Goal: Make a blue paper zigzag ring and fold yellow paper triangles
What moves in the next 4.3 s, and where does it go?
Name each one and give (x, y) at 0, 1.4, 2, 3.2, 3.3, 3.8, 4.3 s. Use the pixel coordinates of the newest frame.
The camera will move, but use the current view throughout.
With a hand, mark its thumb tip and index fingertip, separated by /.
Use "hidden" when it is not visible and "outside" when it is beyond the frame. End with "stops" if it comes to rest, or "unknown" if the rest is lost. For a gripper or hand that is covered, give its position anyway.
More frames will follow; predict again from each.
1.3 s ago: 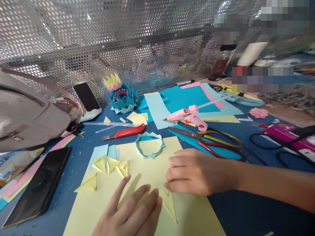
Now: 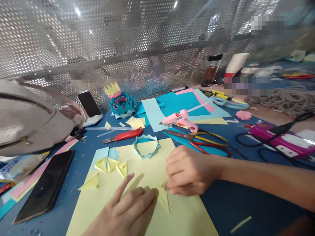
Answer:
left hand: (151, 221)/(158, 199) (153, 227)/(152, 199) (154, 219)/(153, 200) (154, 216)/(155, 197) (152, 213)/(155, 197) (146, 206)/(154, 199) (145, 210)/(156, 198)
right hand: (170, 191)/(169, 187) (161, 187)/(159, 181) (160, 187)/(159, 183) (161, 178)/(167, 182) (163, 177)/(169, 182) (162, 179)/(171, 185) (163, 191)/(171, 183)

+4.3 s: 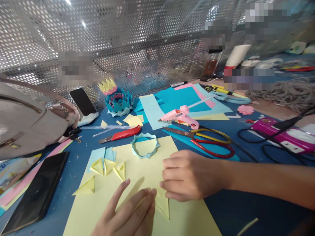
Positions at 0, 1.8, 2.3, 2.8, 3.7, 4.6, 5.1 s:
folded yellow paper triangle: (162, 202) (161, 202) (162, 202) (164, 201) (161, 199) (162, 210) (160, 208)
right hand: (164, 196)/(173, 186) (170, 201)/(167, 190) (170, 199)/(169, 189) (173, 205)/(167, 192) (166, 187)/(175, 186) (164, 189)/(165, 190) (171, 178)/(168, 181)

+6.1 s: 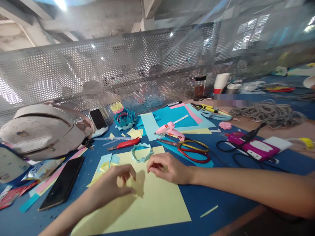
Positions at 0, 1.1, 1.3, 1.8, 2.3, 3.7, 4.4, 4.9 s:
folded yellow paper triangle: (139, 185) (120, 158) stops
small yellow paper square: hidden (137, 133) (137, 134) (133, 133) (138, 136) (145, 183) (143, 173) (143, 181)
left hand: (131, 186)/(132, 178) (136, 134)/(134, 132) (136, 134)/(135, 132) (133, 128)/(132, 127) (138, 134)/(136, 135) (137, 183)/(140, 189) (135, 172)/(137, 172) (133, 176)/(137, 180)
right hand: (150, 169)/(149, 173) (152, 175)/(150, 180) (152, 176)/(150, 180) (152, 178)/(149, 182) (151, 157)/(153, 161) (148, 179)/(146, 182) (145, 171)/(144, 168) (147, 175)/(146, 177)

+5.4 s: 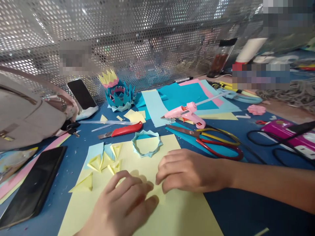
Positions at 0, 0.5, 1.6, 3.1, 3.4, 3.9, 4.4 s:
small yellow paper square: (158, 193) (162, 195) (153, 200) (153, 202) (155, 198) (158, 201) (160, 203)
left hand: (149, 203)/(156, 200) (153, 206)/(159, 201) (147, 221)/(149, 201) (150, 226)/(150, 207) (144, 217)/(147, 206) (139, 214)/(149, 207) (139, 220)/(149, 211)
right hand: (168, 183)/(164, 192) (170, 185)/(158, 191) (163, 204)/(167, 203) (161, 210)/(166, 206) (161, 216)/(151, 197) (161, 220)/(137, 189) (183, 225)/(167, 207)

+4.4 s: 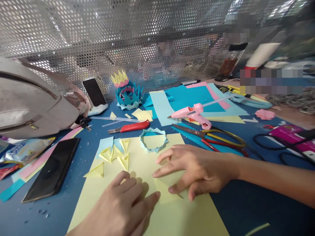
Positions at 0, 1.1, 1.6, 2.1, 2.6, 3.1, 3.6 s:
small yellow paper square: (167, 190) (161, 179) (164, 187) (167, 190) (172, 191) (171, 190) (175, 199)
left hand: (148, 203)/(156, 197) (156, 212)/(166, 202) (157, 210)/(166, 200) (159, 221)/(169, 209) (159, 210)/(168, 202) (161, 219)/(167, 206) (175, 226)/(181, 214)
right hand: (188, 207)/(173, 195) (168, 182)/(171, 182) (168, 184)/(175, 183) (171, 182)/(181, 183) (164, 178)/(171, 179) (171, 180)/(174, 179) (165, 196)/(161, 180)

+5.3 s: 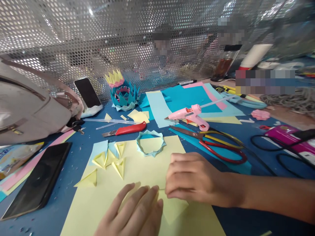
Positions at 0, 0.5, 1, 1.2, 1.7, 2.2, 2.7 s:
small yellow paper square: (170, 204) (163, 208) (161, 206) (160, 208) (154, 207) (160, 214) (164, 226)
left hand: (151, 226)/(160, 200) (150, 230)/(157, 206) (158, 217)/(154, 223) (162, 220)/(165, 219) (155, 232)/(161, 218) outside/(164, 225) outside
right hand: (167, 195)/(167, 195) (178, 231)/(169, 221) outside/(168, 218) outside/(167, 215) (167, 220)/(150, 199) outside/(153, 199) outside/(176, 211)

